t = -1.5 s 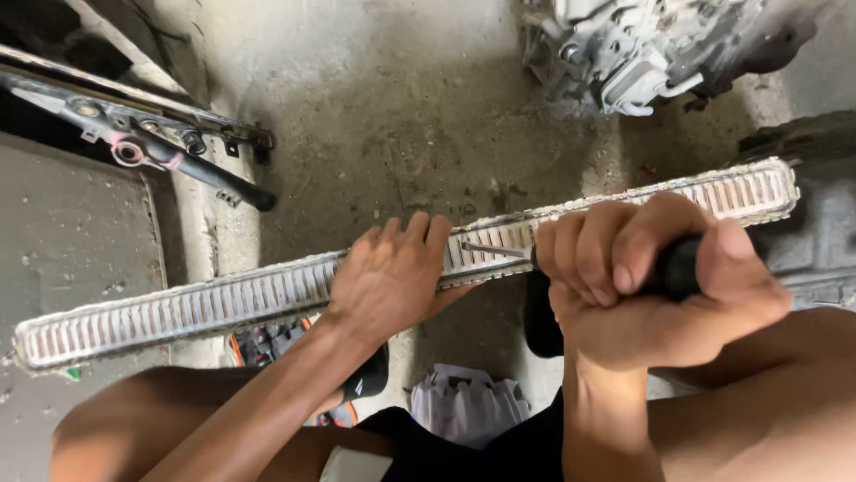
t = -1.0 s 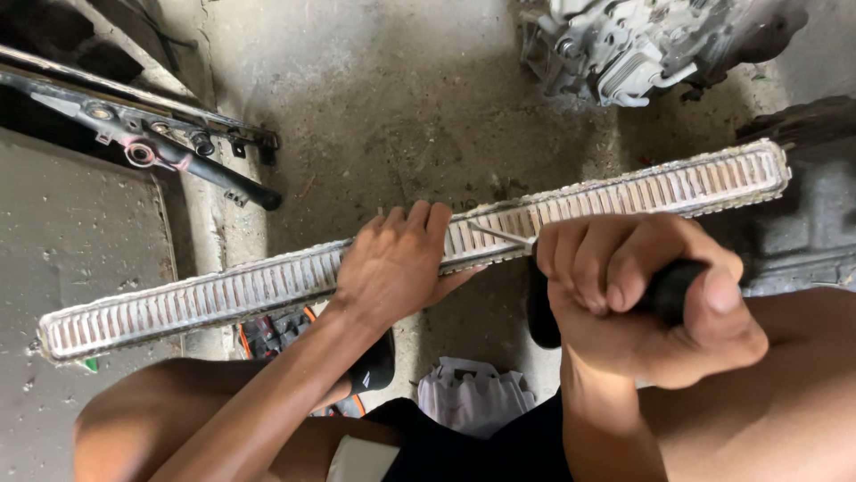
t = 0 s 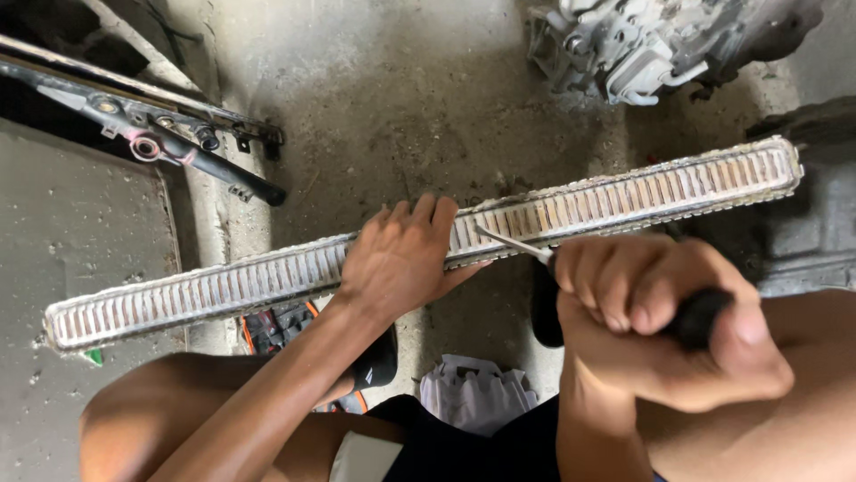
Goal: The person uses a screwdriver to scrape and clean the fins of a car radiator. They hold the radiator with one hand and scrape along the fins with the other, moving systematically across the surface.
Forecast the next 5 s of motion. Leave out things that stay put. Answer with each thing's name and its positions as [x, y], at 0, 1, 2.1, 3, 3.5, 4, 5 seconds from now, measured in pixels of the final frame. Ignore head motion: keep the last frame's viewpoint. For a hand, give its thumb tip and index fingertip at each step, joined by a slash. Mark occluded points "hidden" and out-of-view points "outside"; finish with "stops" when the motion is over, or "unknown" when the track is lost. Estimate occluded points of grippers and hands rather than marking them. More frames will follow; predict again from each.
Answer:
aluminum car radiator: [423, 245] [432, 246] [451, 250] [448, 242] [396, 255] [402, 240] [378, 233]
black and red screwdriver: [602, 278] [593, 312] [611, 279] [610, 314] [569, 295] [558, 269] [559, 313]
left hand: [484, 267]/[440, 216] [485, 272]/[441, 222] [482, 279]/[443, 237] [486, 271]/[442, 228] [501, 269]/[452, 207] [497, 248]/[450, 206] [468, 208]/[453, 189]
right hand: [746, 317]/[641, 326] [728, 363]/[631, 357] [763, 324]/[665, 324] [730, 342]/[652, 361] [654, 381]/[617, 351] [567, 321]/[606, 316] [652, 387]/[614, 358]

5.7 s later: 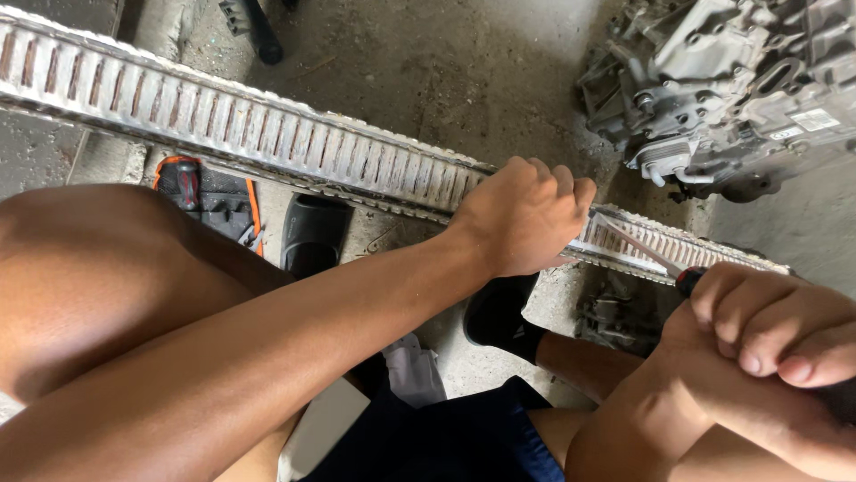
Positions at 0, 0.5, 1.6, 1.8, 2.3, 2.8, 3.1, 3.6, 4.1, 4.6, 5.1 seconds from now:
black and red screwdriver: [729, 308] [694, 350] [707, 350] [728, 336] [734, 303] [732, 327] [747, 303] [735, 280] [740, 284] [733, 261] [731, 253]
left hand: [559, 253]/[550, 195] [558, 242]/[553, 181] [559, 257]/[559, 173] [556, 259]/[552, 181] [561, 255]/[552, 189] [555, 256]/[558, 173] [558, 257]/[540, 192] [555, 249]/[541, 198] stops
right hand: outside/[781, 364] outside/[755, 405] outside/[763, 406] outside/[789, 399] outside/[793, 363] outside/[804, 386] outside/[827, 367] outside/[833, 338] outside/[849, 329] outside/[832, 293] outside

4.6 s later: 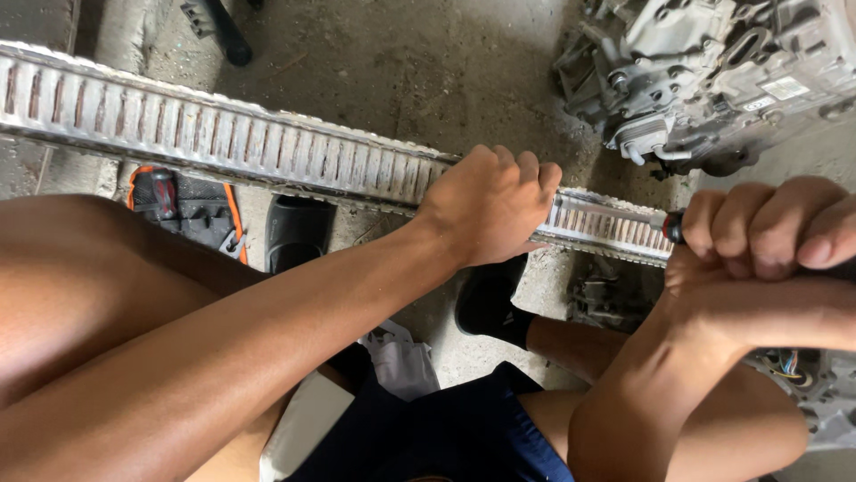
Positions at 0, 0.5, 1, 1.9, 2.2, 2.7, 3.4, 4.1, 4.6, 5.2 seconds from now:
aluminum car radiator: [415, 179] [417, 181] [411, 180] [434, 200] [451, 200] [464, 200] [485, 207] [476, 207] [476, 205] [474, 188]
black and red screwdriver: [702, 232] [702, 224] [704, 243] [717, 351] [747, 329] [706, 164] [689, 204] [689, 205] [684, 209] [780, 193]
left hand: [533, 241]/[512, 181] [534, 239]/[511, 183] [534, 244]/[511, 182] [509, 252]/[504, 184] [506, 250]/[512, 181] [561, 203]/[550, 181] [548, 151]/[538, 149] [526, 196]/[528, 196] [548, 109]/[533, 104] [515, 182]/[502, 187]
right hand: outside/[797, 256] outside/[825, 258] outside/[789, 295] [840, 410]/[793, 443] outside/[816, 416] [674, 160]/[687, 164] [640, 219]/[627, 214] [635, 218]/[613, 196] [626, 227]/[618, 205] [714, 186]/[708, 169]

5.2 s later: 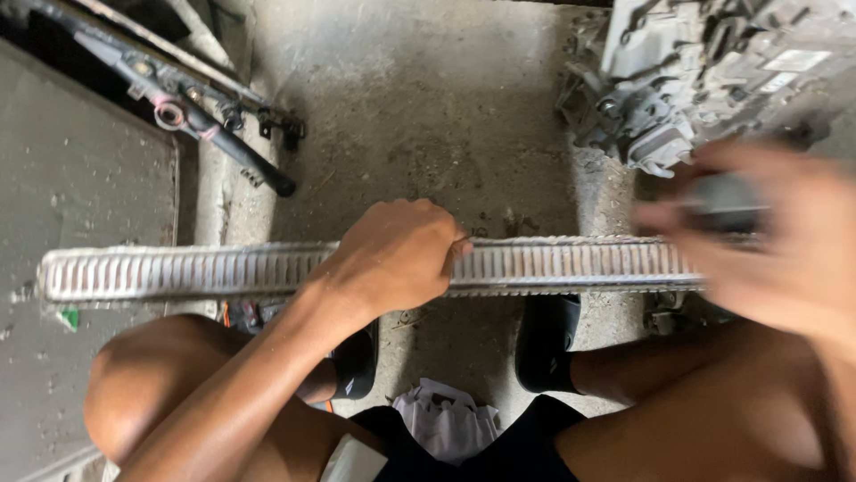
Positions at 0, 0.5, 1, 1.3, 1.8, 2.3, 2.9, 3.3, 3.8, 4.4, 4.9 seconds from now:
aluminum car radiator: [425, 268] [417, 269] [413, 272] [409, 273] [441, 271] [460, 273] [475, 277] [486, 275] [479, 279] [485, 277] [485, 289]
black and red screwdriver: [716, 208] [590, 224] [749, 199] [693, 249] [614, 248] [608, 249] [608, 255] [605, 246] [585, 248] [584, 246] [583, 254]
left hand: [456, 256]/[454, 260] [448, 257]/[452, 254] [447, 260]/[453, 258] [455, 261]/[451, 253] [494, 321]/[482, 296] [462, 309]/[466, 301] [443, 309]/[443, 301] [422, 299]/[434, 295] [403, 314]/[402, 293] [419, 320]/[401, 296] [401, 314]/[403, 318]
right hand: [642, 217]/[642, 199] [597, 210]/[625, 180] [678, 213]/[721, 169] [642, 255]/[670, 214] [581, 253]/[577, 228] [565, 254]/[579, 232] [581, 266]/[574, 234] [564, 254]/[581, 238] [577, 260]/[571, 242] [569, 254]/[568, 240] [562, 264]/[566, 250]

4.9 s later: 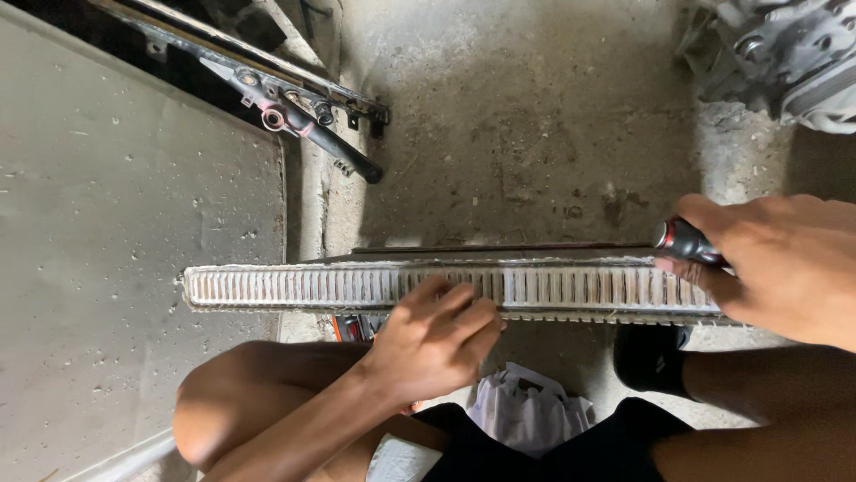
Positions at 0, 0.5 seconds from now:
black and red screwdriver: [716, 250] [720, 272]
left hand: [483, 320]/[485, 323] [401, 276]/[410, 259]
right hand: [685, 263]/[691, 244] [680, 283]/[687, 264]

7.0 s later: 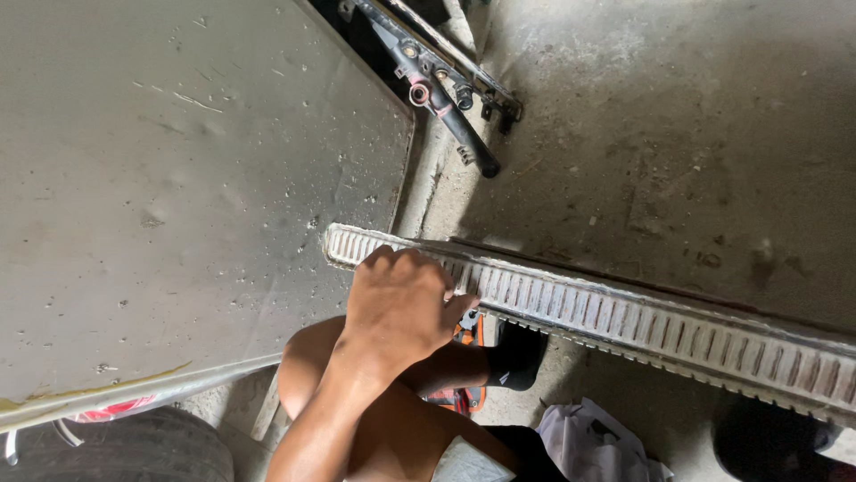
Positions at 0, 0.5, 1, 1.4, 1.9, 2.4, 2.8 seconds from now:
aluminum car radiator: [629, 325] [634, 321] [668, 313] [685, 306] [696, 307] [696, 302] [670, 289]
left hand: [470, 309]/[430, 307] [463, 336]/[443, 302] [416, 238]/[403, 235] [477, 267]/[446, 252] [464, 246]/[452, 213] [443, 198]/[417, 186] [300, 106]/[292, 109]

